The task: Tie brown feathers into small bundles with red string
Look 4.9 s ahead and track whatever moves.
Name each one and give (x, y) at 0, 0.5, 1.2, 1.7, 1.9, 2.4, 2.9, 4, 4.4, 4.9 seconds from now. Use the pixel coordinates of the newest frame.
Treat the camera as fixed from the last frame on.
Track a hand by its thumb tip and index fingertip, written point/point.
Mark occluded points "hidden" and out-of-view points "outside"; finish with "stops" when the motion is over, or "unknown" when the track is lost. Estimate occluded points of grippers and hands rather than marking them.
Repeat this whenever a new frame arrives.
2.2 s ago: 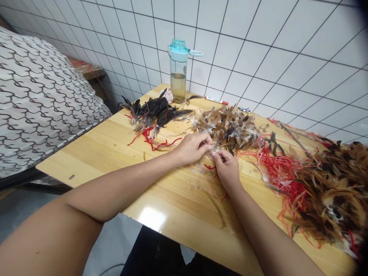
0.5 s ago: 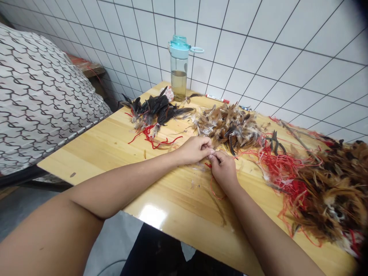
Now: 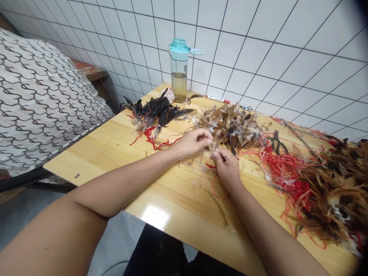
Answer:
left hand: (212, 141)/(210, 142) (196, 135)/(202, 133) (210, 139)/(207, 140) (213, 151)/(211, 154) (211, 149)/(211, 151) (216, 151)/(212, 150) (200, 133)/(203, 132) (201, 149)/(201, 149) (199, 153)/(201, 153) (198, 152)/(201, 153)

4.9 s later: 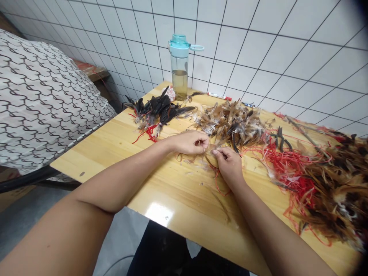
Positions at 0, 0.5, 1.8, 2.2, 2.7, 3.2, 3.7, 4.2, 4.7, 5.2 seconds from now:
small bunch of brown feathers: (216, 144) (214, 144) (214, 138) (218, 140) stops
left hand: (200, 150)/(203, 150) (204, 149)/(207, 147) (215, 146)/(214, 145) (191, 121)/(193, 120) (198, 116)/(194, 119) (195, 117)/(195, 119) (220, 143)/(213, 141) (219, 147)/(214, 145) (191, 123)/(191, 120) (191, 132)/(196, 134)

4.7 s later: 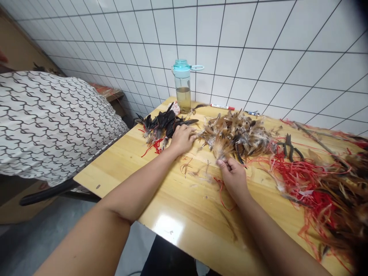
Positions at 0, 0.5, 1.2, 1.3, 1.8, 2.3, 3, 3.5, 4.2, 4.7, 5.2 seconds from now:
left hand: (194, 135)/(195, 132) (195, 144)/(200, 146) (198, 151)/(200, 151) (199, 149)/(199, 152) (213, 157)/(211, 159) (216, 160)/(213, 164) (205, 148)/(203, 147) (212, 153)/(212, 156) (213, 156)/(213, 158) (217, 157)/(217, 158) (192, 152)/(196, 150)

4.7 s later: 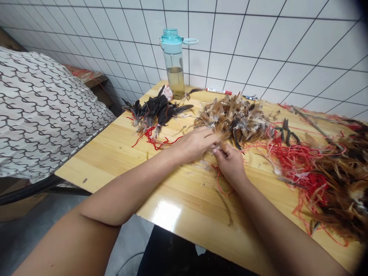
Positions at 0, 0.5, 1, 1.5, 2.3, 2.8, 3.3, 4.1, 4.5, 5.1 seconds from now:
small bunch of brown feathers: (220, 140) (221, 135) (219, 138) (215, 142) (226, 134) (224, 135) (223, 136) (223, 138) (222, 138) (224, 135)
left hand: (215, 144)/(215, 145) (188, 140)/(192, 137) (199, 142)/(200, 145) (207, 147)/(206, 148) (191, 127)/(193, 124) (195, 126)/(195, 128) (195, 131)/(196, 133) (218, 145)/(214, 144) (217, 146)/(214, 146) (193, 119)/(196, 117)
right hand: (214, 150)/(215, 155) (217, 148)/(218, 154) (216, 149)/(220, 156) (211, 151)/(213, 158) (221, 144)/(222, 150) (220, 145)/(220, 151) (219, 146)/(220, 152) (218, 146)/(221, 155) (216, 148)/(216, 153) (218, 145)/(217, 149)

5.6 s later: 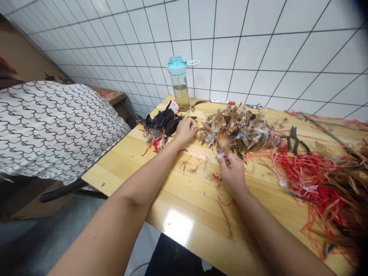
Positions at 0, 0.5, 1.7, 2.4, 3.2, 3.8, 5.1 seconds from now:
small bunch of brown feathers: (224, 146) (225, 146) (224, 145) (223, 147) (220, 148) (218, 149) (216, 150)
left hand: (194, 126)/(196, 127) (203, 132)/(203, 133) (192, 127)/(193, 128) (176, 142)/(176, 138) (175, 143)/(175, 145) (212, 153)/(206, 154) (214, 157)/(209, 155)
right hand: (218, 156)/(221, 164) (219, 155)/(221, 163) (220, 154)/(222, 163) (218, 156)/(224, 165) (217, 157)/(222, 166) (216, 158)/(219, 166) (212, 160)/(213, 165)

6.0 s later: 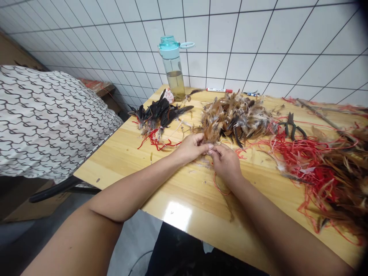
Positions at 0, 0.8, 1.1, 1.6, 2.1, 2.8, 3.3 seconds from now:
small bunch of brown feathers: (212, 136) (222, 134) (224, 133) (224, 134) stops
left hand: (214, 148)/(210, 146) (188, 126)/(191, 124) (185, 127)/(189, 125) (191, 130)/(194, 130) (206, 142)/(206, 145) (187, 128)/(189, 129) (188, 132)/(191, 135)
right hand: (211, 150)/(208, 154) (218, 146)/(217, 152) (220, 143)/(218, 149) (219, 144)/(216, 150) (215, 146)/(217, 155) (216, 145)/(214, 151) (216, 145)/(216, 152)

